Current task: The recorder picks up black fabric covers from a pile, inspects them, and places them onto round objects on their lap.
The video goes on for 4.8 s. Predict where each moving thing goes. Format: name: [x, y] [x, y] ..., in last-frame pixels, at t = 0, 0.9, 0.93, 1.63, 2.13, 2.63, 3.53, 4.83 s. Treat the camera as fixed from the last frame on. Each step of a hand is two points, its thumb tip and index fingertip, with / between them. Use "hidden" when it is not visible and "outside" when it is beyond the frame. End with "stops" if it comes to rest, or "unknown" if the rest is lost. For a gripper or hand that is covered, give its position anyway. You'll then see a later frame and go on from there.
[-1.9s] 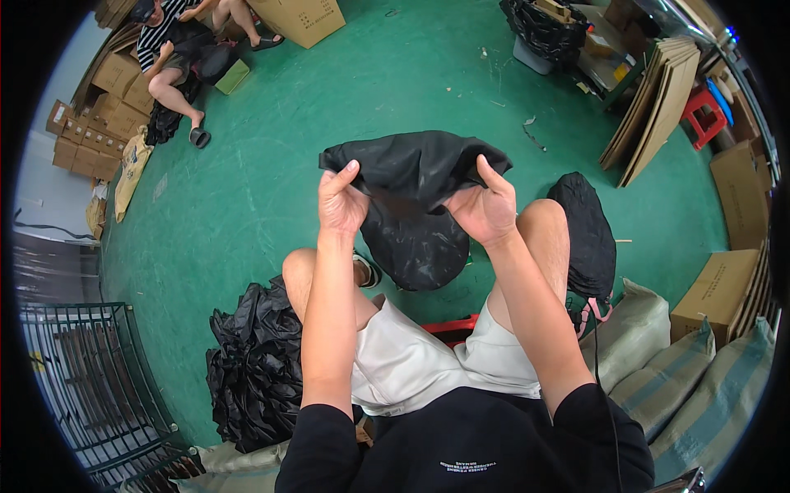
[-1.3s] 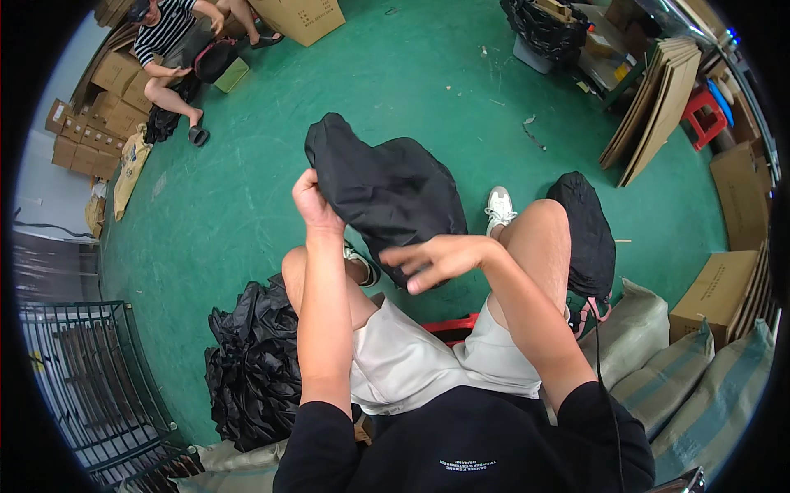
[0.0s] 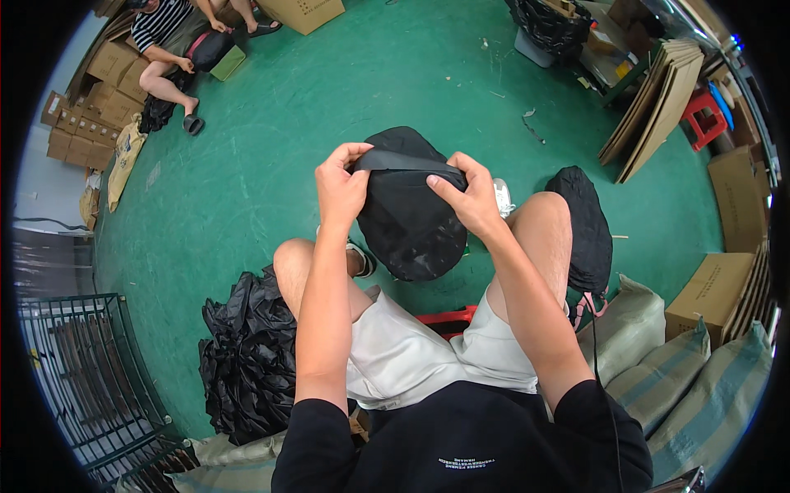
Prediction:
black fabric cover: [405, 191] [413, 225] [415, 225] [401, 206] [401, 191] [427, 187] [436, 162] [407, 189]
left hand: [368, 164]/[369, 150] [369, 204]/[376, 219] [369, 205]/[376, 219] [300, 161]/[323, 134] [312, 156]/[325, 134] [332, 149]/[361, 138] [331, 155]/[349, 129] [351, 149]/[344, 120]
right hand: [431, 179]/[450, 184] [467, 178]/[445, 184] [470, 175]/[447, 182] [526, 196]/[448, 156] [496, 197]/[443, 171] [544, 165]/[479, 146] [535, 139]/[501, 117] [456, 160]/[451, 152]

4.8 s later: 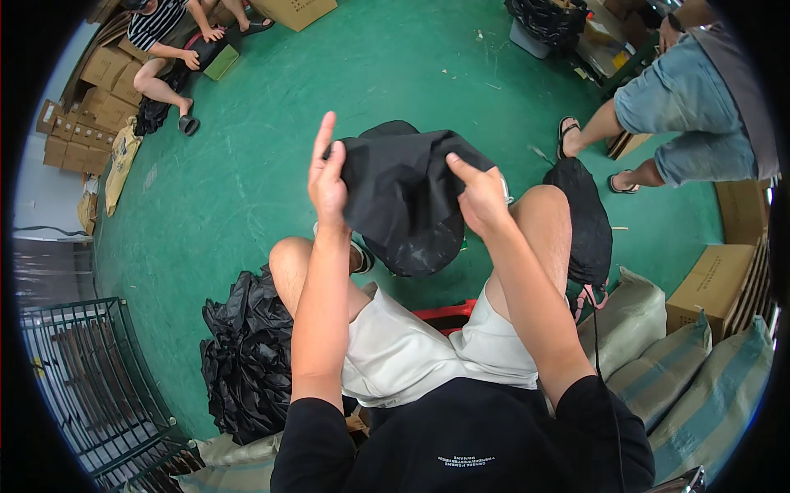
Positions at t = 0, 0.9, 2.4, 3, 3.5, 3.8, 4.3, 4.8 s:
black fabric cover: [401, 185] [414, 175] [405, 164] [398, 186] [372, 215] [393, 203] [405, 199] [410, 195]
left hand: [342, 146]/[335, 116] [326, 141]/[347, 128] [348, 175]/[339, 171] [371, 219]/[353, 222] [353, 265]/[339, 270] [371, 250]/[358, 254] [385, 250]/[375, 253] [389, 249]/[372, 251]
right hand: [450, 154]/[445, 146] [475, 139]/[464, 141] [423, 153]/[425, 159] [448, 205]/[448, 208] [420, 233]/[422, 239] [442, 236]/[450, 242] [455, 226]/[461, 236] [461, 228]/[470, 232]

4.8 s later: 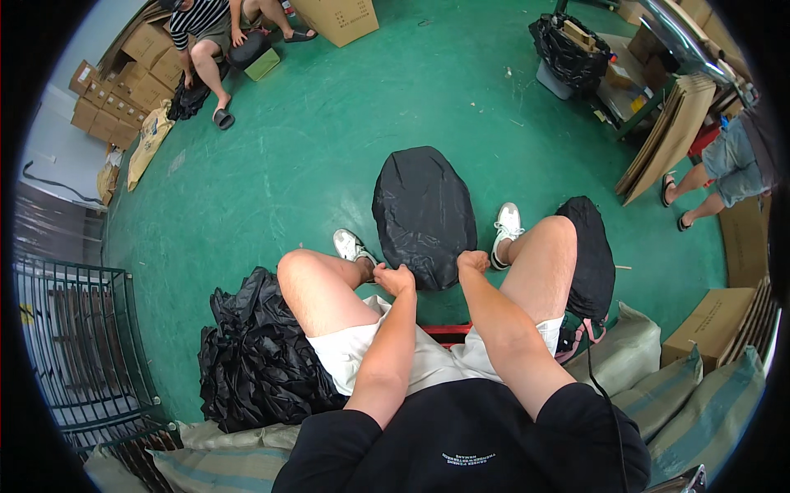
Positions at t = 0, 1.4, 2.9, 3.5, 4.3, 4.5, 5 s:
black fabric cover: [425, 217] [409, 197] stops
left hand: [399, 266]/[383, 266] outside/[537, 488] [332, 492]/[548, 380] [317, 296]/[325, 294] [325, 294]/[311, 297] [321, 286]/[310, 288] [316, 290]/[297, 289]
right hand: [468, 252]/[476, 257] [438, 232]/[441, 227] [427, 234]/[432, 230] [426, 228]/[427, 222] [431, 252]/[439, 228] [433, 252]/[440, 227] [440, 251]/[449, 227]

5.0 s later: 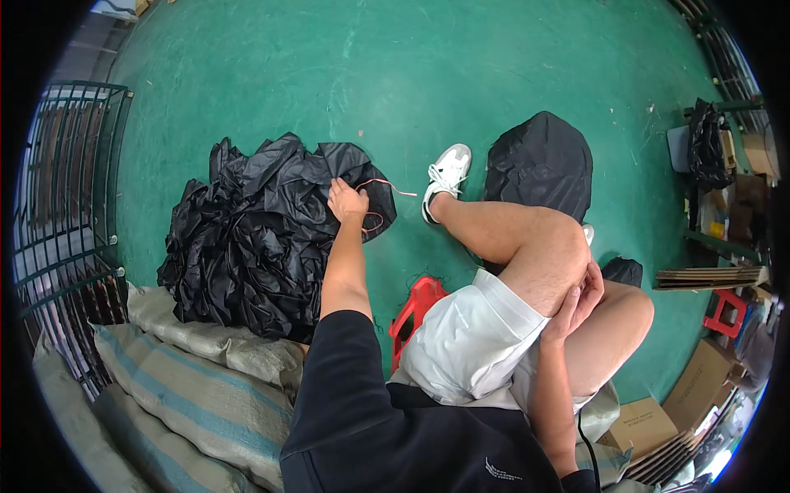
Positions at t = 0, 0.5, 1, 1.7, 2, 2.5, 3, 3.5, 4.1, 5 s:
black fabric cover: [342, 166] [347, 142] [539, 133] [622, 239] [643, 273] [627, 265] [620, 275] [636, 277] [642, 303] [621, 232]
left hand: [361, 191]/[337, 178] [327, 146]/[321, 138] [483, 14]/[500, 19] [575, 132]/[567, 123] [615, 245]/[638, 209] [602, 198]/[601, 201] [610, 166]/[597, 192] [601, 152]/[596, 185] [596, 144]/[614, 192] [589, 125]/[608, 161]
right hand: [577, 287]/[593, 264] [562, 275]/[580, 252] [535, 279]/[562, 245] [647, 249]/[641, 226] [639, 243]/[629, 233] [632, 254]/[643, 254] [618, 271]/[625, 249] [663, 267]/[648, 262] [654, 326]/[653, 268] [649, 252]/[651, 239]

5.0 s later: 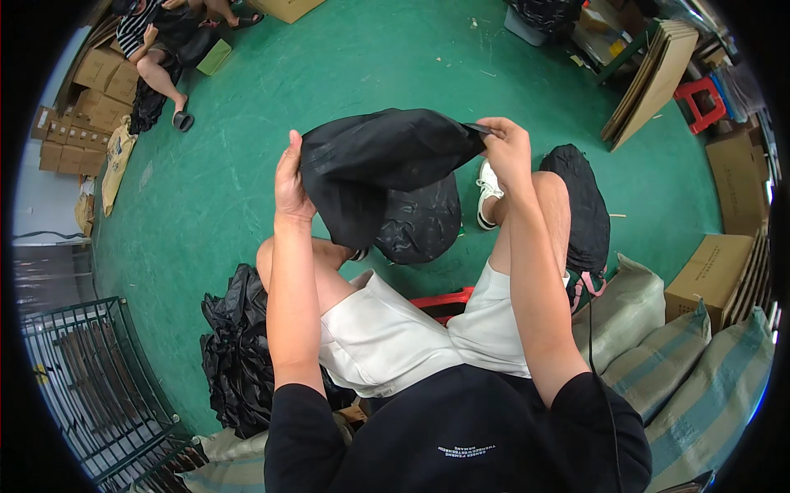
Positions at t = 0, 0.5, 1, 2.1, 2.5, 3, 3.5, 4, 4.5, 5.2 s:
black fabric cover: [377, 160] [401, 161] [438, 160] [440, 183] [416, 184] [398, 162] [413, 168] [436, 143] [423, 146] [425, 149]
left hand: [292, 134]/[328, 133] [270, 136]/[304, 128] [320, 152]/[362, 158] [369, 202]/[399, 193] [316, 149]/[353, 155] [273, 133]/[318, 108] [311, 127]/[351, 123] [352, 168]/[384, 137] [367, 136]/[392, 136] [344, 123]/[364, 121]
right hand: [487, 134]/[481, 123] [508, 125]/[486, 123] [527, 112]/[503, 111] [502, 125]/[481, 128] [489, 134]/[467, 143] [528, 137]/[455, 126] [495, 128]/[458, 128] [543, 120]/[499, 105] [485, 121]/[475, 102] [492, 107]/[483, 105]

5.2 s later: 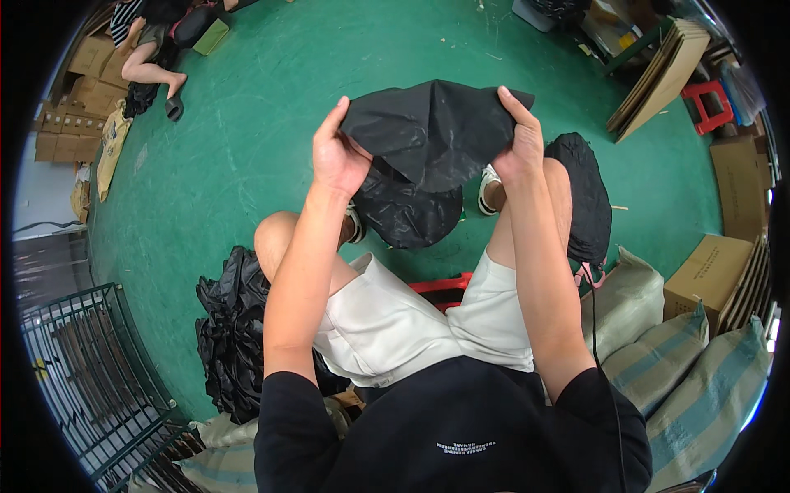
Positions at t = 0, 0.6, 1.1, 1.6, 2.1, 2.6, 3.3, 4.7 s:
black fabric cover: [430, 131] [373, 43] [398, 125] [400, 163] stops
left hand: [343, 102]/[365, 100] [298, 43]/[309, 44] [349, 151]/[358, 158] [365, 209]/[370, 219] [394, 215]/[398, 229] [395, 224]/[395, 236] [398, 225]/[395, 236] [272, 261]/[276, 270]
right hand: [501, 90]/[492, 87] [443, 45]/[437, 46] [451, 123]/[452, 131] [457, 175]/[460, 185] [460, 175]/[464, 185] [458, 196]/[461, 198] [418, 185]/[422, 173] [417, 205]/[422, 200]

